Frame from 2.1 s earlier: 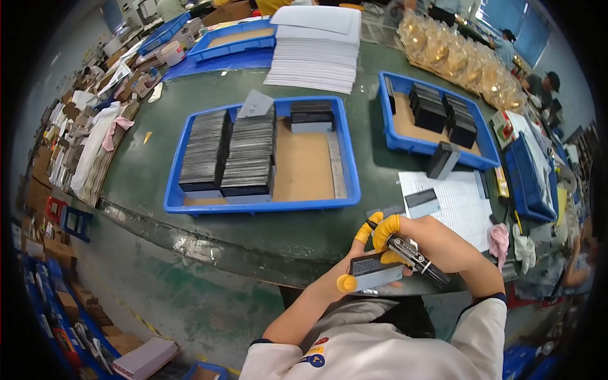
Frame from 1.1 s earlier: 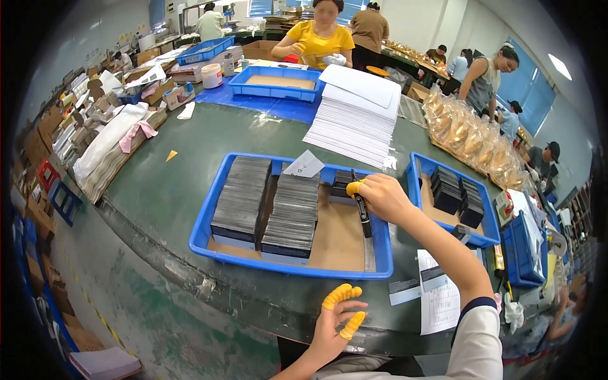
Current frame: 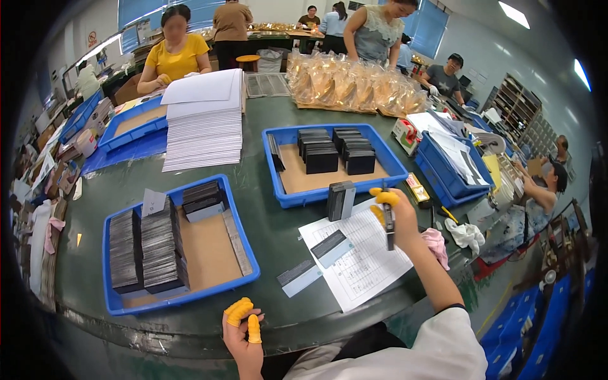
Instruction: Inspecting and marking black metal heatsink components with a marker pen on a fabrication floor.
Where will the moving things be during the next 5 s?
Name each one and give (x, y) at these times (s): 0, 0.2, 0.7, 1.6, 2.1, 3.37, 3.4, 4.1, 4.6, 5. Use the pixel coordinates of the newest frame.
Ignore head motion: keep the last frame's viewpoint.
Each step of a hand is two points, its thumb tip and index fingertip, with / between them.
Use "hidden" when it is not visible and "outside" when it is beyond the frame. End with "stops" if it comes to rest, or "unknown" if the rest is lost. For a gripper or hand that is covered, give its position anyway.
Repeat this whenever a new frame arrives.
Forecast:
black marker with white label: (389, 218) (363, 212) (353, 216) (358, 217) (386, 248) (387, 297) (383, 298) (372, 295) (371, 297) (415, 246)
small bunch of black and grey plates: hidden hidden (333, 203) (339, 205) (346, 237) (345, 299) (344, 300) (352, 301) (351, 301) (352, 306)
left hand: (254, 317)/(248, 305) (253, 316)/(250, 305) (252, 313)/(249, 303) (262, 306)/(259, 301) (292, 312)/(276, 297) (355, 310)/(340, 269) (354, 311)/(338, 269) (359, 314)/(350, 277) (361, 320)/(346, 268) (371, 315)/(357, 276)
right hand: (376, 208)/(379, 199) (357, 206)/(357, 196) (353, 206)/(349, 199) (350, 203)/(347, 201) (375, 235)/(377, 229) (363, 306)/(374, 283) (359, 306)/(370, 284) (359, 328)/(356, 285) (357, 326)/(356, 287) (411, 252)/(410, 241)

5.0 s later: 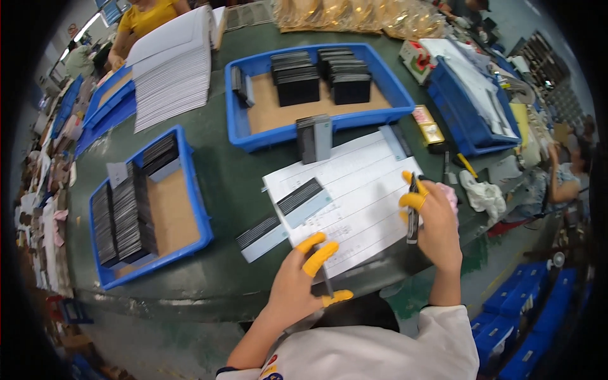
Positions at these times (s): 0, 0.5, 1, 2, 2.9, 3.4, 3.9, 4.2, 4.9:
black marker with white label: (413, 211) (448, 176) (443, 168) stops
black permanent marker: (447, 168) (453, 170) (458, 171) (448, 190) (443, 188) (456, 189) (414, 256) (356, 251) (348, 255)
small bunch of black and grey plates: (323, 280) (320, 275) (315, 274) (315, 271) stops
left hand: (347, 292)/(332, 243) (342, 297)/(332, 252) (342, 291)/(325, 254) (341, 284)/(318, 241) (339, 285)/(310, 239) stops
right hand: (410, 215)/(410, 202) (452, 170)/(438, 160) (453, 162)/(460, 162) (443, 193)/(444, 184) (438, 194)/(440, 179) (438, 189)/(457, 168) (417, 241)/(398, 210) (326, 273)/(334, 224) (320, 278)/(324, 230)

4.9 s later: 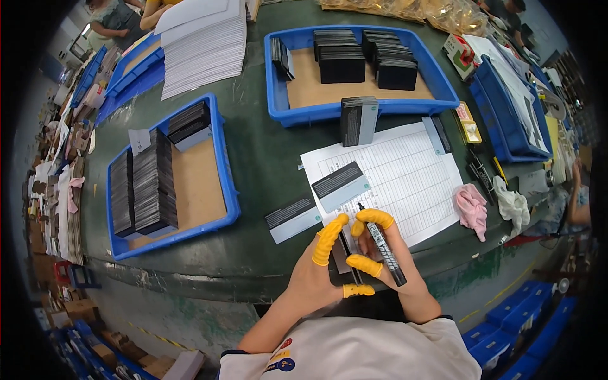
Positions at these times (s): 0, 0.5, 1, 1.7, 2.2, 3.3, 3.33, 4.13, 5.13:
black permanent marker: (383, 246) (384, 245) (386, 244) (386, 242) (387, 243) (404, 232) (410, 236) (409, 245) (407, 252)
small bunch of black and grey plates: (347, 256) (347, 256) (348, 256) (349, 256) (351, 256) (354, 254) (355, 255) (358, 262) (356, 260)
left hand: (368, 286)/(343, 220) (368, 285)/(343, 220) (367, 285)/(344, 220) (368, 283)/(345, 220) (370, 284)/(349, 221) (368, 281)/(347, 220) (369, 281)/(346, 219) (368, 281)/(356, 228) (369, 282)/(351, 228)
right hand: (349, 266)/(359, 216) (351, 262)/(361, 216) (354, 261)/(364, 214) (354, 262)/(364, 212) (355, 265)/(365, 214) (392, 241)/(385, 209) (405, 234)/(390, 209) (385, 235)/(383, 234) (380, 245)/(382, 245)

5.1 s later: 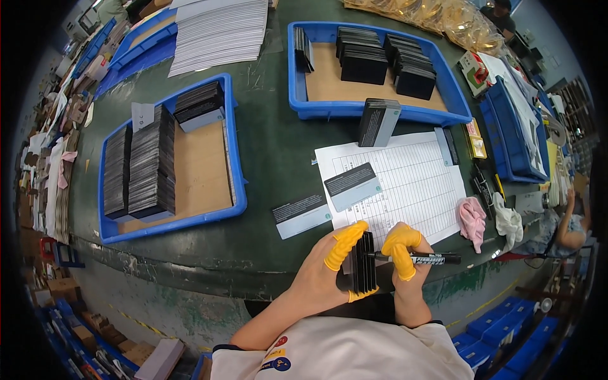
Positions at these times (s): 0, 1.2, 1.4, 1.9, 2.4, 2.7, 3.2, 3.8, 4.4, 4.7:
black permanent marker: (415, 257) (413, 264) (413, 266) (414, 271) (414, 271) (413, 273) (421, 272) (415, 258) (415, 263) (415, 265)
small bunch of black and grey plates: (362, 261) (359, 258) (358, 257) (354, 254) (353, 252) (352, 252) (352, 252) (362, 265) stops
left hand: (372, 284)/(361, 230) (370, 279)/(358, 225) (370, 278)/(356, 223) (371, 280)/(350, 221) (369, 277)/(347, 219) (367, 276)/(346, 218) (368, 275)/(342, 216) (371, 288)/(366, 232) stops
right hand: (390, 248)/(390, 249) (389, 259)/(391, 257) (387, 262)/(390, 259) (386, 265)/(387, 267) (385, 265)/(386, 265) (380, 267)/(385, 269) (394, 268)/(392, 264) (398, 252)/(395, 244) (394, 253)/(393, 248) (392, 254)/(392, 251)

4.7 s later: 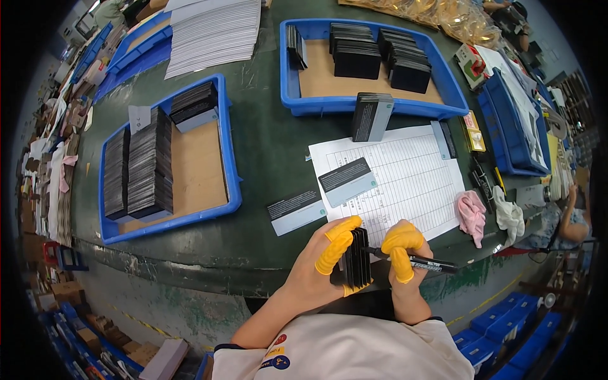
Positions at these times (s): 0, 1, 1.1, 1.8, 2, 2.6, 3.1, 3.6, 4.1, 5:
small bunch of black and grey plates: (355, 257) (351, 252) (350, 252) (344, 249) (350, 253) (353, 257) (355, 260) (352, 258) (348, 255) (345, 252)
left hand: (365, 277)/(357, 229) (365, 275)/(348, 219) (365, 275)/(346, 220) (364, 273)/(336, 215) (364, 276)/(346, 220) unknown
right hand: (388, 250)/(388, 247) (386, 262)/(385, 259) (386, 265)/(386, 262) (401, 258)/(393, 253) (409, 252)/(398, 245) (395, 246)/(389, 238) (389, 246)/(386, 242) (385, 251)/(386, 252) (389, 255)/(387, 254) (385, 261)/(383, 263)

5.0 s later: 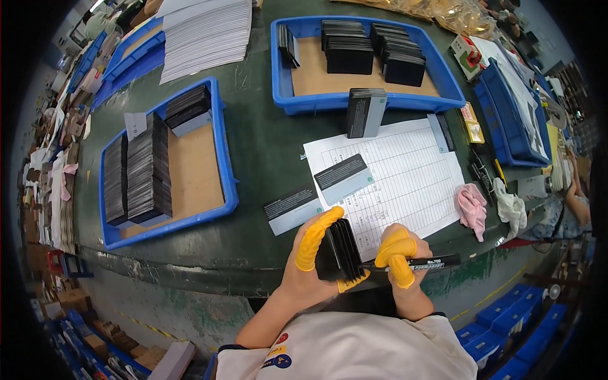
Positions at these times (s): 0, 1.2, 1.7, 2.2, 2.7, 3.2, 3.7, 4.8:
black permanent marker: (413, 264) (415, 264) (405, 259) (401, 259) (404, 261) (401, 259) (403, 261) (415, 253)
small bunch of black and grey plates: (343, 250) (342, 247) (354, 257) (352, 256) (352, 257) (353, 256) (351, 254) (331, 262)
left hand: (364, 273)/(336, 217) (360, 268)/(333, 214) (369, 279)/(352, 222) (369, 275)/(360, 231) (370, 273)/(354, 226) (368, 272)/(355, 226) (369, 271)/(351, 222) (350, 300)/(285, 199)
right hand: (383, 258)/(382, 260) (386, 259)/(381, 259) (379, 252)/(375, 243) (370, 253)/(369, 242) (376, 255)/(373, 246) (373, 254)/(370, 244) (374, 258)/(369, 252) (416, 256)/(402, 232)

